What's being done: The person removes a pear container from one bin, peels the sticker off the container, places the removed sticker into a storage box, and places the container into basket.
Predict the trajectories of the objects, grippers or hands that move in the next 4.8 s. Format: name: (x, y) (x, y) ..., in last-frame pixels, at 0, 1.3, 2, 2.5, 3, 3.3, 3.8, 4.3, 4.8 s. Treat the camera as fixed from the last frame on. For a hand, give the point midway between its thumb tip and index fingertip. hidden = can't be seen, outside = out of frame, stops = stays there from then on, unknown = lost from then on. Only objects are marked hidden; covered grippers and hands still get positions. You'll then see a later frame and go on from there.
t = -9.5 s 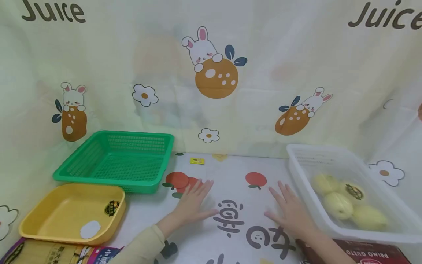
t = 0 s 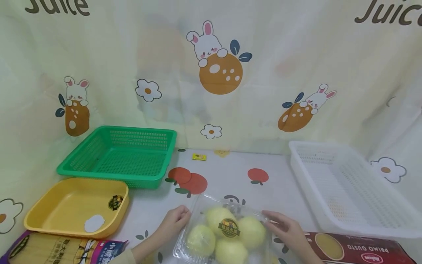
clear plastic container of pears: (225, 235) (226, 231) (229, 225) stops
black and gold sticker with white backing: (229, 228) (228, 219) (230, 214) (230, 215) (231, 214) (230, 214) (230, 214) (230, 214) hidden
right hand: (269, 213) (271, 218) (272, 213) (273, 214) (274, 212) (282, 208) (266, 190) (234, 201) (227, 213)

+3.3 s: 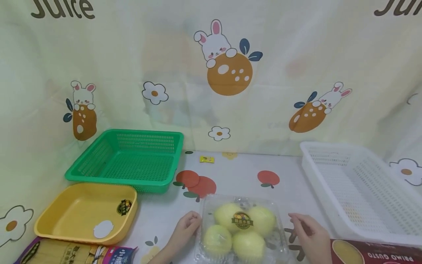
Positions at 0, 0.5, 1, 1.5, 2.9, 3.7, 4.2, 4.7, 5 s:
right hand: (295, 213) (280, 196) (245, 207) (239, 219) stops

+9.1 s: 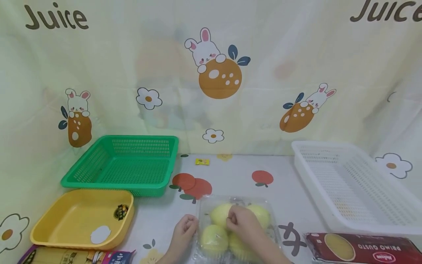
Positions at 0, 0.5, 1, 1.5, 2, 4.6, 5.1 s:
black and gold sticker with white backing: hidden hidden (234, 213) (239, 211) (227, 216) (109, 220) (111, 220)
right hand: (236, 218) (237, 217) (239, 212) (245, 206) (238, 207) (123, 205) (124, 202)

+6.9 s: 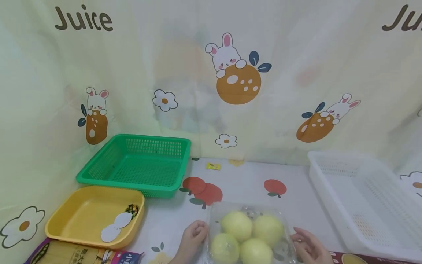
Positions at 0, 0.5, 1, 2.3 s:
clear plastic container of pears: (248, 237) (249, 237) (247, 238) (193, 166)
left hand: (216, 223) (216, 223) (216, 222) (165, 155)

